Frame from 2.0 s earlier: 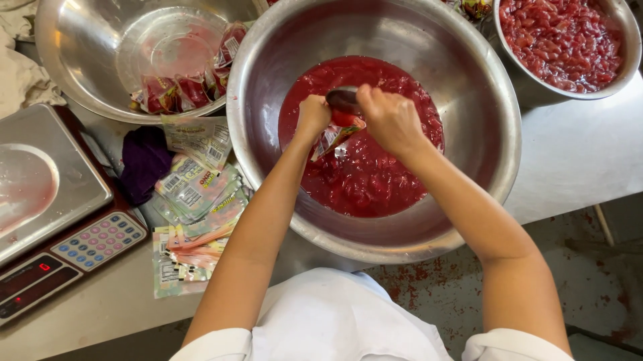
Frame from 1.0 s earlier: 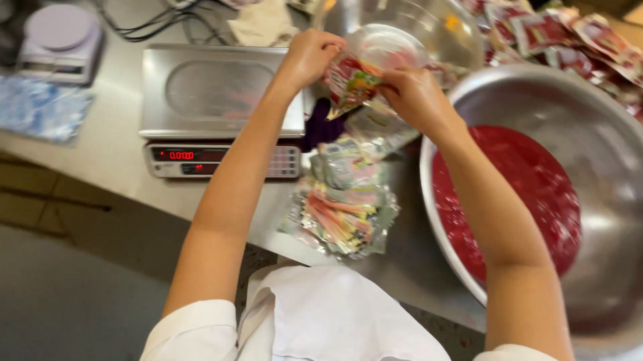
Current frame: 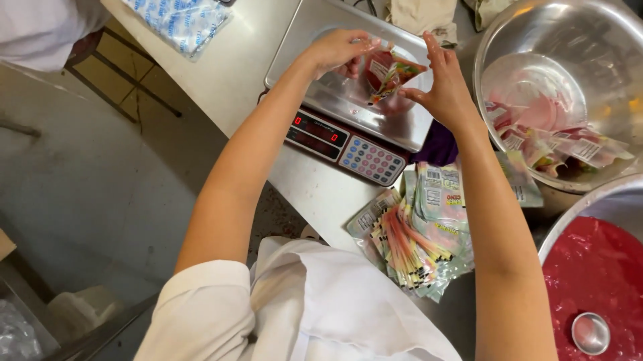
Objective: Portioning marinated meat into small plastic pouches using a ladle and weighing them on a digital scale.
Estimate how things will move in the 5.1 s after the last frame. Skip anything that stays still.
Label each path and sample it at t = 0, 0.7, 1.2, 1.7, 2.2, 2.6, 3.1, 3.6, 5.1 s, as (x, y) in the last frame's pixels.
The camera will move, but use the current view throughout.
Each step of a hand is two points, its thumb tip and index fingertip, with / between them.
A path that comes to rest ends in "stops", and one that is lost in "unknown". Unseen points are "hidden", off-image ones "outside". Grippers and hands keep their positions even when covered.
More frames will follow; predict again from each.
small steel ladle: (591, 333) (591, 333) (587, 330) (584, 327) (608, 331) outside outside (620, 348) (620, 348)
printed plastic pouch: (390, 75) (391, 72) (389, 67) (412, 69) outside (626, 284) (623, 290) (642, 261) (385, 66)
left hand: (379, 40)/(375, 40) (380, 40)/(372, 16) (373, 36)/(376, 32) (413, 28)/(422, 22) outside outside/(641, 270) outside/(639, 278) outside (372, 18)/(363, 37)
right hand: (401, 94)/(426, 32) (402, 86)/(428, 26) (637, 186)/outside (588, 331)/(595, 334) (622, 345)/(618, 338) outside outside outside (402, 85)/(427, 27)

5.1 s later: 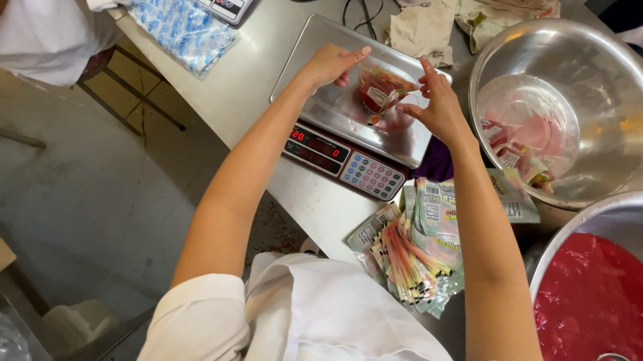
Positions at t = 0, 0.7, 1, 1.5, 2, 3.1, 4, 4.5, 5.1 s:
printed plastic pouch: (383, 92) (399, 92) (579, 100) (590, 161) (597, 159) stops
printed plastic pouch: hidden hidden hidden hidden (528, 191) (621, 235) outside (642, 264) (620, 265)
left hand: (370, 50)/(362, 66) (387, 52)/(390, 59) (467, 202)/(475, 194) (446, 222)/(450, 223) (522, 200)/(526, 203) (619, 225)/(642, 232) outside (642, 255)/outside (623, 255)/(637, 254)
right hand: (399, 110)/(421, 58) (424, 78)/(430, 84) (603, 88)/(601, 88) (632, 163)/(623, 162) (600, 176)/(579, 185) (614, 262)/(636, 264) (568, 263)/(593, 270) (544, 293)/(543, 279) (526, 314)/(526, 293)

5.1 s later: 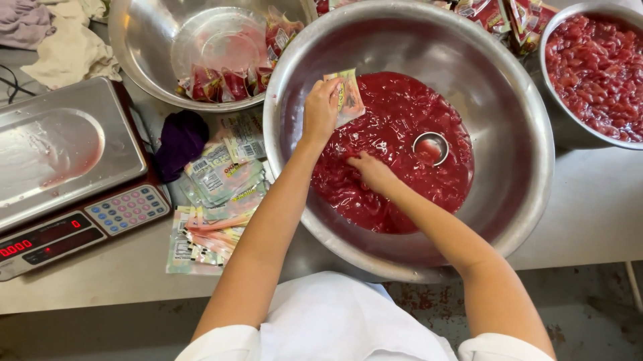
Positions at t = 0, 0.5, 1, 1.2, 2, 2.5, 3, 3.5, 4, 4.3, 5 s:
printed plastic pouch: (344, 97) (348, 99) (354, 109) (346, 120) (348, 108) (351, 111) (351, 113) (353, 114) (352, 118) (287, 80) (34, 167)
handful of red marinated meat: hidden (390, 140) (376, 81) (354, 100) hidden hidden hidden hidden hidden hidden hidden
small bit of red marinated meat: hidden hidden hidden hidden hidden hidden hidden (406, 126) (364, 102) hidden hidden
left hand: (337, 90)/(343, 81) (340, 90)/(344, 82) (346, 93)/(353, 89) (342, 94)/(347, 92) (337, 88)/(343, 87) (340, 90)/(346, 88) (341, 93)/(346, 92) (346, 95)/(350, 93) (347, 94)/(351, 94) (258, 58)/(267, 52) (97, 121)/(74, 107)
right hand: (362, 177)/(349, 164) (388, 150)/(380, 138) (373, 92)/(369, 77) (354, 114)/(349, 90) (369, 118)/(370, 97) (392, 127)/(387, 124) (374, 153)/(368, 146) (412, 130)/(396, 123) (373, 105)/(357, 95) (402, 156)/(385, 157) (357, 143)/(344, 132)

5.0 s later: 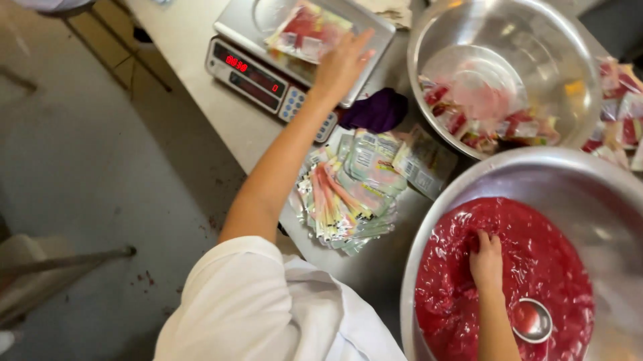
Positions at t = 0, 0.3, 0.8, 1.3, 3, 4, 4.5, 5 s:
small steel ladle: (530, 321) (530, 321) (530, 321) hidden (531, 320) (571, 302) (499, 282) (499, 282)
printed plastic pouch: (307, 34) (307, 34) (301, 32) (399, 43) (310, 29) (300, 27) (302, 27) (308, 25)
chunk of red marinated meat: (472, 244) (500, 261) (500, 263) (544, 266) hidden hidden hidden hidden
left hand: (370, 50)/(371, 28) (347, 33)/(345, 9) (337, 31)/(334, 1) (403, 8)/(408, 8) (319, 20)/(321, 22) (314, 23)/(322, 16) (319, 21)/(321, 21) (331, 31)/(325, 29)
right hand: (482, 252)/(483, 232) (508, 259)/(507, 251) (513, 267)/(513, 261) (554, 269)/(550, 260) (542, 334)/(546, 338) (585, 316)/(595, 314) (497, 182)/(496, 174) (311, 36)/(313, 26)

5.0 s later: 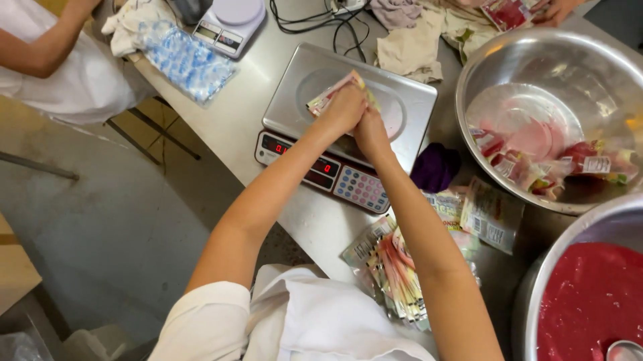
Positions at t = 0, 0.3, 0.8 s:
strip of red marinated meat: hidden (364, 114) (427, 116)
right hand: (354, 115)/(353, 105) (362, 111)/(359, 106) (443, 102)/(438, 97)

